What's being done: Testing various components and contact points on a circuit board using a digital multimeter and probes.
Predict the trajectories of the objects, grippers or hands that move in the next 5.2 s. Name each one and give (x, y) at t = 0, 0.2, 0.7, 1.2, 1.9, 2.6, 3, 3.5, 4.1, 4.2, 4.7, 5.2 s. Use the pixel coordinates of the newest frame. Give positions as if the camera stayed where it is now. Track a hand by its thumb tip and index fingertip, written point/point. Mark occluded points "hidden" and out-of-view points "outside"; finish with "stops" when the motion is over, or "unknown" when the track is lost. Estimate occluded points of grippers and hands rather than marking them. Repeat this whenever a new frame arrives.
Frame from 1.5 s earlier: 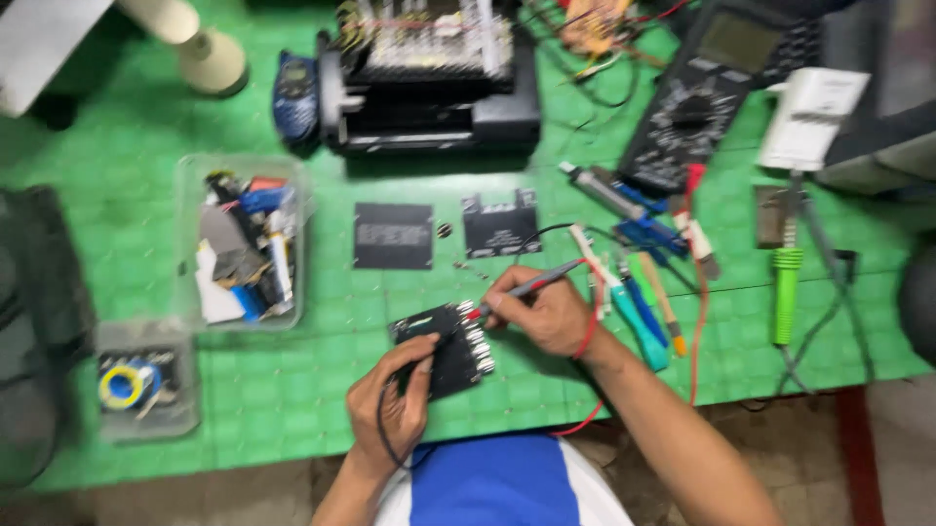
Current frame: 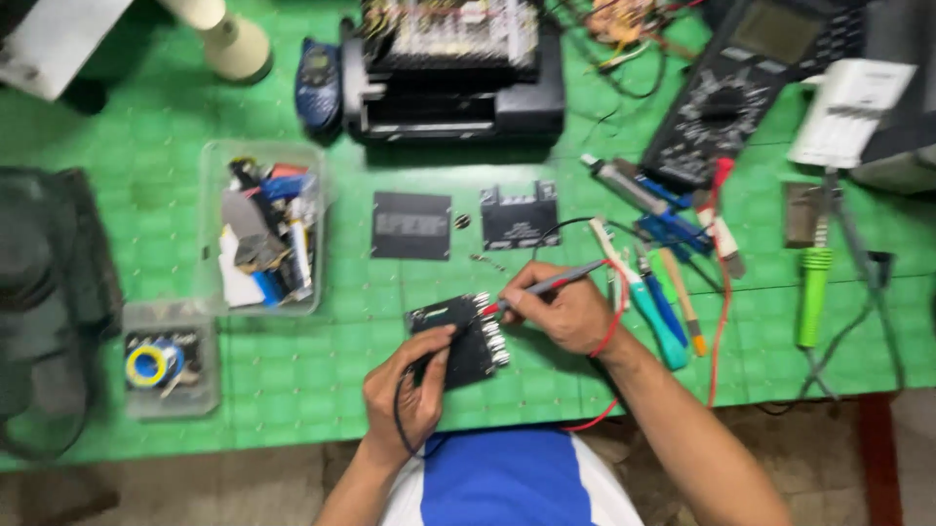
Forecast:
black circuit board with silver knobs: (458, 342) (451, 343) (458, 341) (461, 339) (452, 340) (448, 337) (448, 337) (446, 336) (444, 334) stops
red and grey multimeter probe: (541, 285) (539, 288) (540, 287) (541, 287) (525, 315) (521, 315) (519, 311) (517, 300) (509, 300) (501, 300) (499, 305) (514, 304)
black multimeter probe: (429, 352) (421, 357) (427, 353) (433, 347) (420, 353) (417, 351) (414, 351) stops
right hand: (507, 292)/(504, 301) (505, 294)/(503, 303) (505, 295)/(503, 302) (504, 295)/(502, 304) (487, 308)/(496, 302) (485, 307)/(492, 303) (480, 299)/(497, 299) (478, 305)/(496, 288) (476, 292)/(492, 286) (469, 297)/(473, 272) (471, 300)/(462, 279) (479, 291)/(471, 270)

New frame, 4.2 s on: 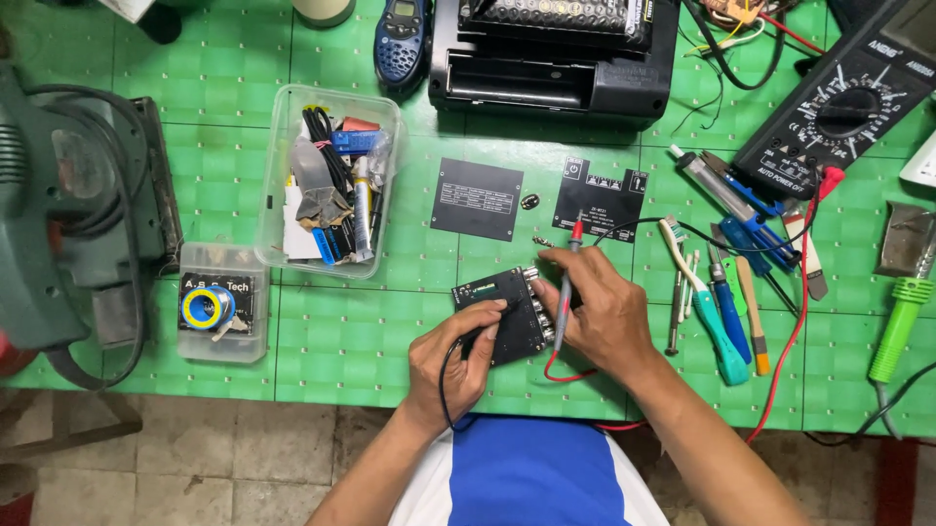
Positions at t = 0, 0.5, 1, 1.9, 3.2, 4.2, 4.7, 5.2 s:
red and grey multimeter probe: (566, 289) (563, 295) (580, 296) (605, 285) (606, 284) (598, 282) (756, 249) (846, 113)
right hand: (532, 282)/(540, 257) (535, 285)/(527, 262) (545, 278)/(537, 255) (563, 284)/(560, 284) (569, 282)/(567, 287) (562, 285)/(559, 288) (799, 212)/(768, 230) (838, 115)/(854, 140)

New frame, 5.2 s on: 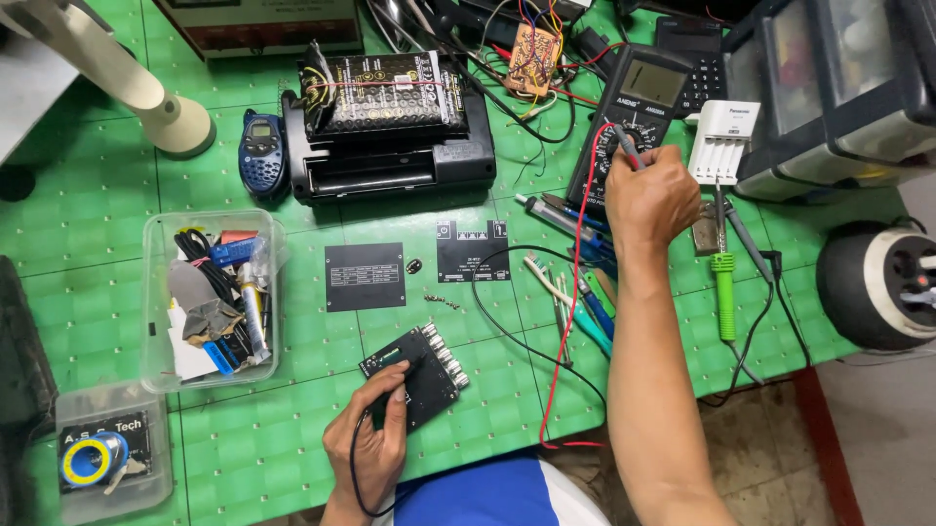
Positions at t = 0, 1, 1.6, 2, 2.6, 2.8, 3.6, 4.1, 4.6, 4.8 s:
red and grey multimeter probe: (629, 148) (635, 139) (634, 136) (635, 131) (636, 128) (635, 127) (552, 320) (496, 352) stops
right hand: (624, 150)/(642, 165) (622, 141)/(636, 157) (623, 142)/(628, 165) (624, 142)/(629, 173) (622, 138)/(629, 177) (620, 140)/(629, 177) (515, 304)/(500, 308) (456, 354)/(461, 353) stops

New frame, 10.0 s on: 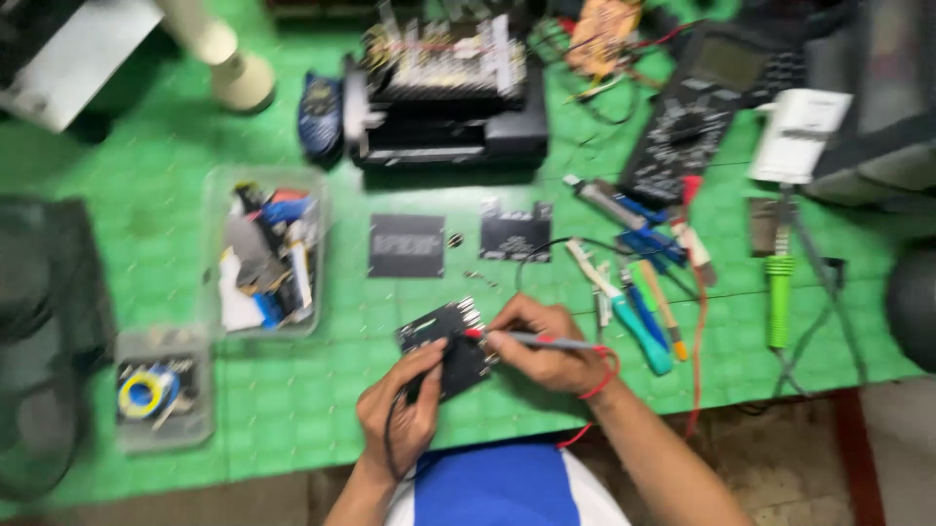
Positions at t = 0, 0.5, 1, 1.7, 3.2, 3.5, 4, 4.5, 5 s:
red and grey multimeter probe: (529, 339) (535, 353) (547, 368) (498, 426) (532, 380) (514, 384) (511, 392) (511, 394) (561, 299)
black multimeter probe: (418, 371) (427, 364) (423, 347) (399, 317) (413, 332) (415, 331) (413, 334) (415, 336) (410, 371)
left hand: (434, 367)/(438, 358) (442, 362)/(444, 354) (433, 341)/(444, 331) (410, 361)/(426, 317) (395, 340)/(422, 325) (376, 341)/(408, 335) (370, 335)/(404, 329) (373, 336)/(407, 330) (432, 367)/(434, 343)
right hand: (490, 338)/(490, 336) (495, 346)/(495, 340) (510, 333)/(489, 333) (445, 397)/(449, 394) (508, 357)/(505, 327) (492, 369)/(494, 339) (486, 372)/(487, 351) (486, 371)/(484, 351) (522, 307)/(516, 295)

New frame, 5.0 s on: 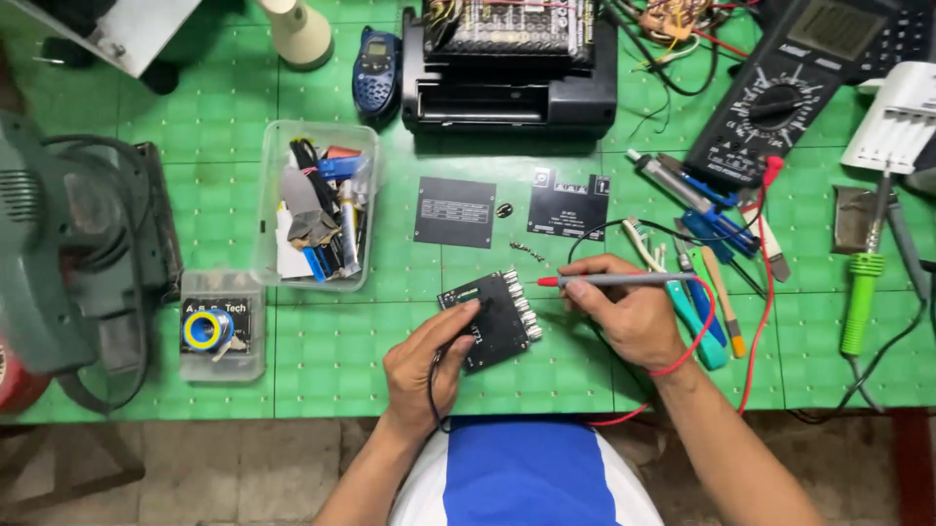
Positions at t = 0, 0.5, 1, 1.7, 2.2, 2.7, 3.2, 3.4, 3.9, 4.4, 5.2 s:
red and grey multimeter probe: (611, 279) (572, 246) (578, 260) (586, 277) (580, 277) (578, 277) (580, 276) (579, 276) (578, 278) (579, 278) (736, 153)
left hand: (473, 335)/(476, 311) (470, 327)/(482, 314) (456, 320)/(472, 309) (473, 328)/(486, 319) (473, 328)/(486, 322) (475, 333)/(486, 323) stops
right hand: (569, 283)/(563, 270) (537, 252)/(527, 251) (544, 265)/(534, 269) (547, 281)/(541, 277) (543, 276)/(537, 276) (542, 284)/(537, 289) (543, 283)/(538, 286) (538, 278)/(533, 280) (542, 286)/(538, 291) (543, 286)/(536, 291) (756, 137)/(766, 123)

